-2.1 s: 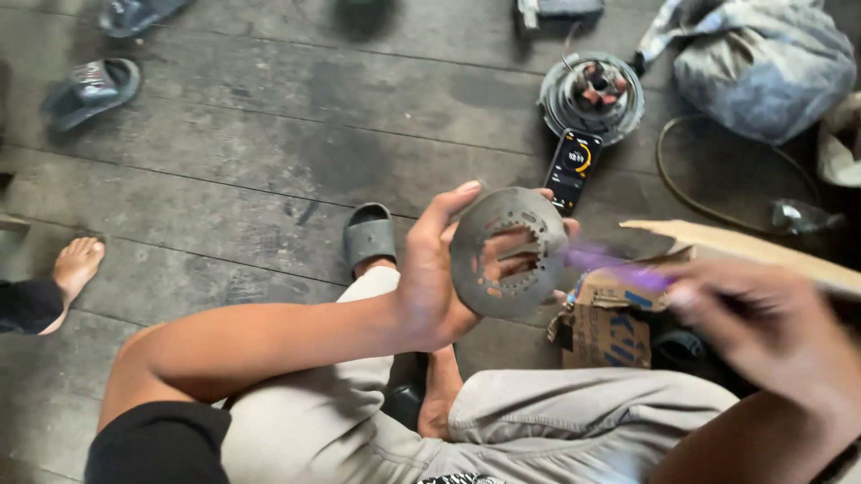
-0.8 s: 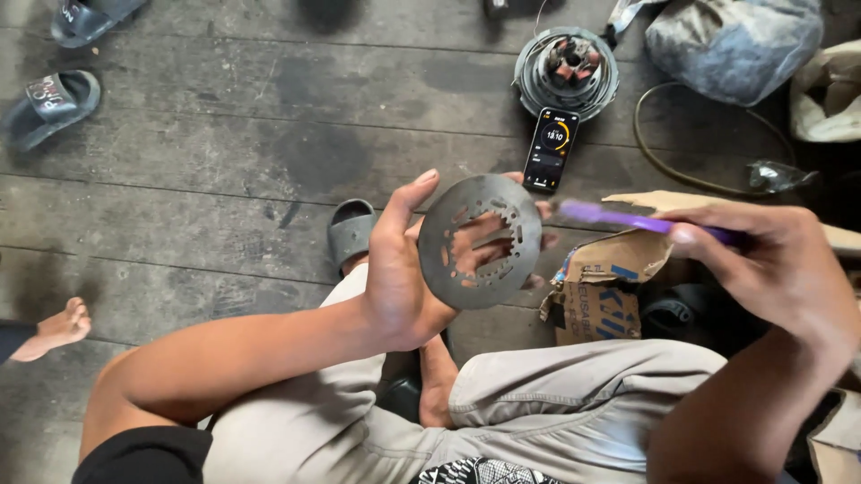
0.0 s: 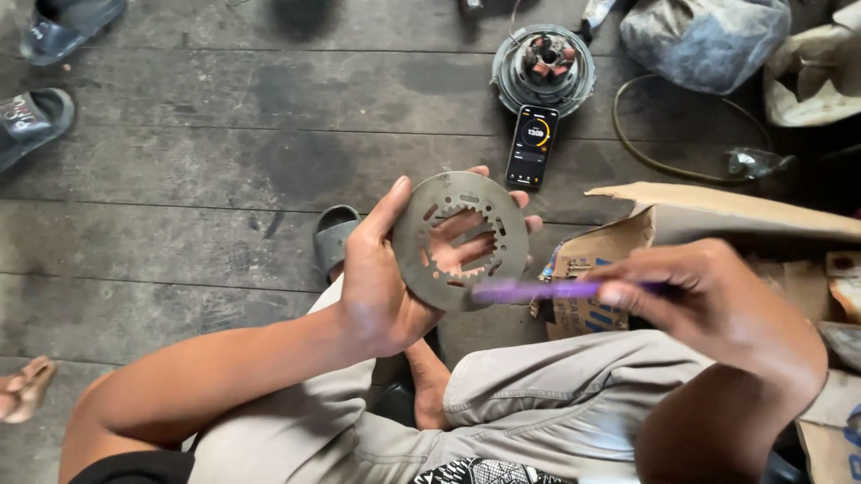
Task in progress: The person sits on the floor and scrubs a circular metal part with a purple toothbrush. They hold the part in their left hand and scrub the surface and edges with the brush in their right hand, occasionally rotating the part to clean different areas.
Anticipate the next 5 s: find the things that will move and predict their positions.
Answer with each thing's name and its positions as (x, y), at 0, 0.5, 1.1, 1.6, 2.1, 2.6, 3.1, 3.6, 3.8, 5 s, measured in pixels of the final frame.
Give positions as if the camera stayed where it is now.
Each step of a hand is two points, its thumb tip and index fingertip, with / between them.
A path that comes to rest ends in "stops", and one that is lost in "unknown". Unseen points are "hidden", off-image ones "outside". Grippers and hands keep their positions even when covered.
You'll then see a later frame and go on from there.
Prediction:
toothed metal ring plate: (460, 241) (470, 247) (460, 258) (471, 264) (469, 264) (464, 260) (458, 256) (470, 238) (480, 231) (481, 245)
purple toothbrush: (568, 290) (620, 231) (695, 222) (602, 294) (573, 305) (591, 282) (579, 283) (600, 267) (619, 249) (615, 247)
left hand: (405, 180)/(482, 167) (413, 190)/(475, 206) (425, 191)/(437, 245) (441, 192)/(443, 253) (442, 194)/(441, 258) (436, 186)/(441, 245) (413, 183)/(424, 259) (421, 186)/(443, 229) (428, 177)/(451, 209) (447, 191)/(463, 225)
right hand: (611, 300)/(600, 297) (660, 251)/(653, 244) (737, 252)/(727, 235) (642, 309)/(628, 312) (619, 316)/(604, 309) (637, 298)/(634, 295) (623, 300)/(607, 286) (639, 287)/(626, 277) (665, 277)/(648, 260) (648, 264)/(632, 246)

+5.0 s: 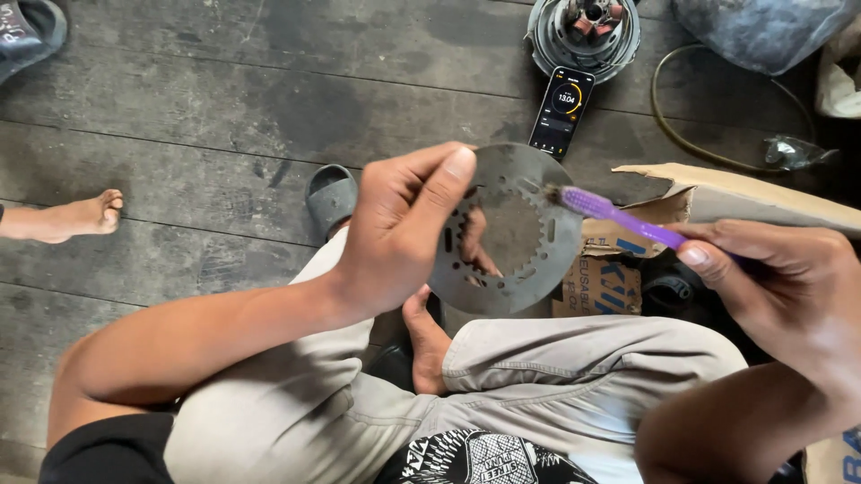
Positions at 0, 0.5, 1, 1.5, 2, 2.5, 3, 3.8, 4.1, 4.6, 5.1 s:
toothed metal ring plate: (502, 230) (490, 221) (498, 216) (571, 174) (542, 161) (518, 204) (504, 197) (532, 184) (504, 232) (472, 237) (457, 183)
purple toothbrush: (648, 231) (623, 238) (574, 178) (731, 108) (690, 119) (636, 185) (574, 188) (674, 151) (627, 216) (590, 180) (638, 160)
left hand: (467, 166)/(483, 205) (444, 149)/(456, 200) (448, 136)/(481, 178) (503, 208)/(546, 209) (516, 257)/(544, 166) (513, 263)/(543, 202) (512, 254)/(526, 227) (485, 217)/(508, 193) (494, 249)/(508, 243) (465, 265)/(503, 221) (447, 195)/(498, 163)
right hand: (685, 253)/(668, 231) (665, 260)/(654, 246) (561, 242)/(563, 256) (648, 197)/(643, 193) (595, 208)/(589, 229) (554, 266)/(527, 264) (572, 258)/(559, 270) (586, 254)/(586, 264) (568, 286)/(585, 303) (603, 254)/(559, 245) (638, 226)/(614, 230)

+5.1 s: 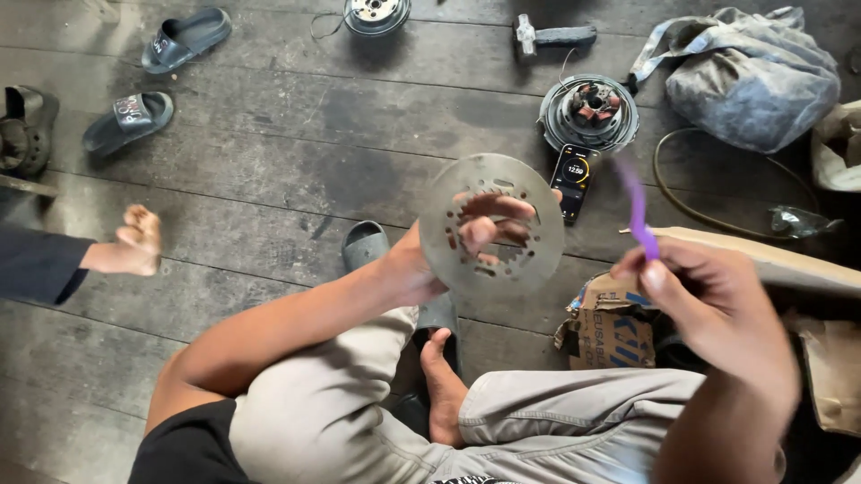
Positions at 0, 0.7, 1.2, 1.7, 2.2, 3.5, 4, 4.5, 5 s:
toothed metal ring plate: (492, 226) (568, 223) (511, 202) (519, 218) (509, 237) (516, 267) (519, 281) (512, 282) (515, 270)
purple toothbrush: (639, 221) (702, 163) (584, 246) (625, 243) (597, 266) (634, 259) (599, 270) (615, 282) (603, 274)
left hand: (485, 231)/(524, 215) (499, 186)/(548, 216) (446, 171)/(489, 203) (472, 188)/(512, 216) (465, 182)/(491, 237) (489, 209)/(489, 260) (500, 221)/(498, 275) (485, 219)/(484, 274) (491, 207)/(495, 260)
right hand: (644, 274)/(624, 279) (633, 225)/(620, 242) (631, 278)/(624, 301) (673, 269)/(673, 259) (648, 291)/(638, 283) (679, 282)/(670, 287) (651, 294)/(639, 281) (676, 302)/(668, 301) (660, 300)/(659, 305)

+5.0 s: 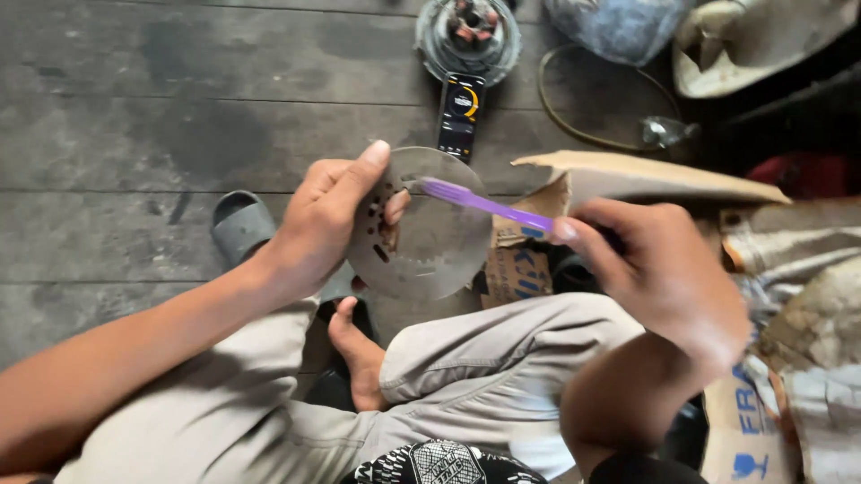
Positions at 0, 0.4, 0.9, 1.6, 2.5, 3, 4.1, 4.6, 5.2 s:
toothed metal ring plate: (418, 225) (425, 218) (380, 221) (363, 201) (353, 229) (361, 216) (328, 191) (338, 217) (351, 219)
purple toothbrush: (509, 212) (488, 217) (462, 201) (441, 185) (434, 223) (436, 202) (447, 219) (431, 267) (436, 263)
thin olive rubber loop: (609, 98) (609, 98) (612, 97) (621, 75) outside (656, 87) (612, 110) stops
left hand: (378, 152)/(394, 216) (404, 165)/(398, 214) (359, 168)/(351, 222) (350, 172)/(348, 215) (349, 182)/(324, 242) (349, 182)/(348, 226) (269, 143)/(313, 199) (304, 168)/(331, 226) (317, 169)/(340, 227)
right hand: (566, 232)/(564, 236) (530, 242)/(527, 241) (606, 116)/(635, 117) (583, 99)/(604, 93) outside (651, 75)/(668, 69) (470, 244)/(462, 243) (464, 288)/(461, 277) (470, 287)/(462, 272)

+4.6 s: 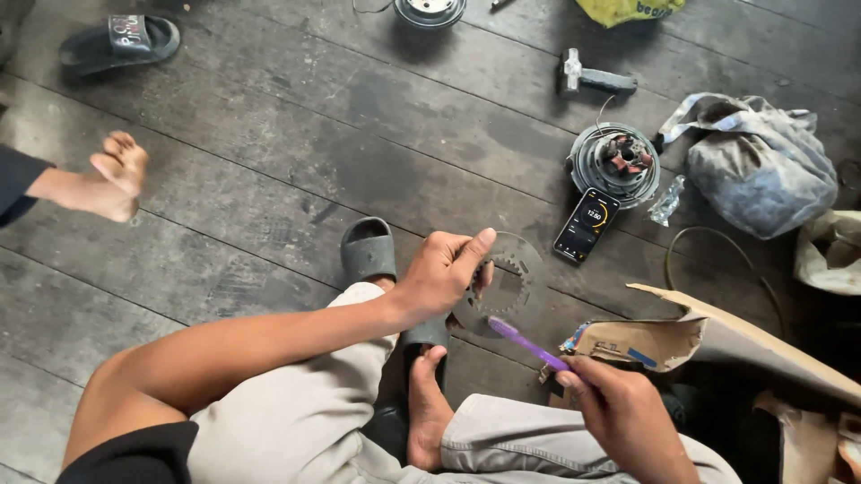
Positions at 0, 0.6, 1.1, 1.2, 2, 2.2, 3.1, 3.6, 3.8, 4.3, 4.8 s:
toothed metal ring plate: (496, 284) (509, 291) (510, 297) (510, 297) (508, 292) (510, 289) (500, 298) (516, 301) stops
purple toothbrush: (538, 352) (547, 352) (546, 369) (580, 344) (551, 358) (546, 352) (539, 366) (576, 356) (606, 340) (583, 350) (555, 360)
left hand: (489, 237)/(484, 287) (502, 242)/(494, 292) (503, 249)/(489, 300) (503, 247)/(492, 300) (500, 242)/(491, 291) (500, 238)/(488, 286) (494, 248)/(482, 299) (503, 250)/(491, 302) (506, 252)/(495, 301) (503, 248)/(494, 301) (498, 248)/(487, 298)
right hand: (566, 384)/(563, 373) (575, 386)/(568, 369) (569, 399)/(568, 380) (605, 381)/(605, 361) (584, 380)/(580, 361) (572, 382)/(570, 358) (561, 391)/(558, 376) (605, 383)/(598, 359) (628, 369)/(630, 350) (617, 381)/(607, 351) (593, 390)/(593, 365)

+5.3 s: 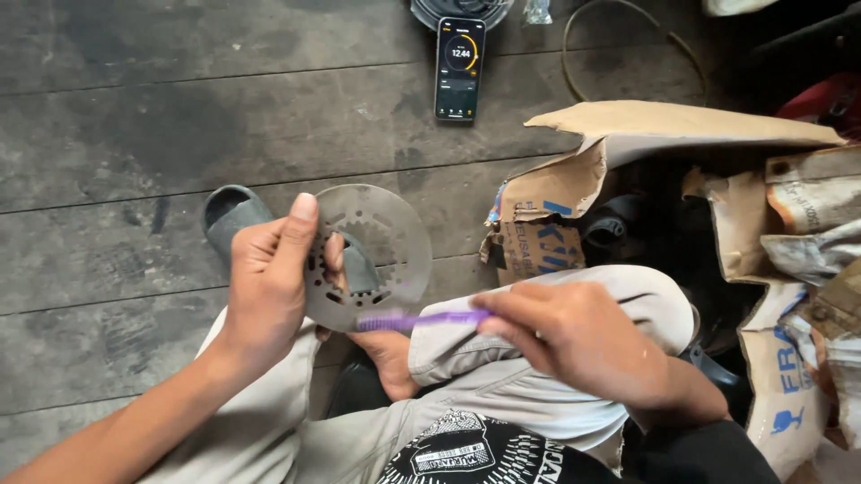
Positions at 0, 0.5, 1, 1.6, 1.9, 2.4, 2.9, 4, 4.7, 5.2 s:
toothed metal ring plate: (361, 258) (354, 250) (343, 259) (341, 261) (348, 258) (354, 256) (330, 260) outside outside hidden
purple toothbrush: (437, 319) (467, 277) (462, 268) (445, 271) (448, 270) (450, 263) (423, 292) outside outside outside
left hand: (305, 205)/(336, 265) (296, 198)/(326, 261) (283, 205)/(309, 265) (285, 209)/(305, 262) (291, 204)/(319, 263) (299, 206)/(326, 260) (239, 201)/(293, 269) outside unknown
right hand: (486, 331)/(475, 304) (527, 298)/(499, 268) (514, 289)/(512, 264) (498, 291)/(501, 269) (499, 289)/(499, 261) (499, 283)/(499, 259) (473, 326)/(466, 303) outside outside outside

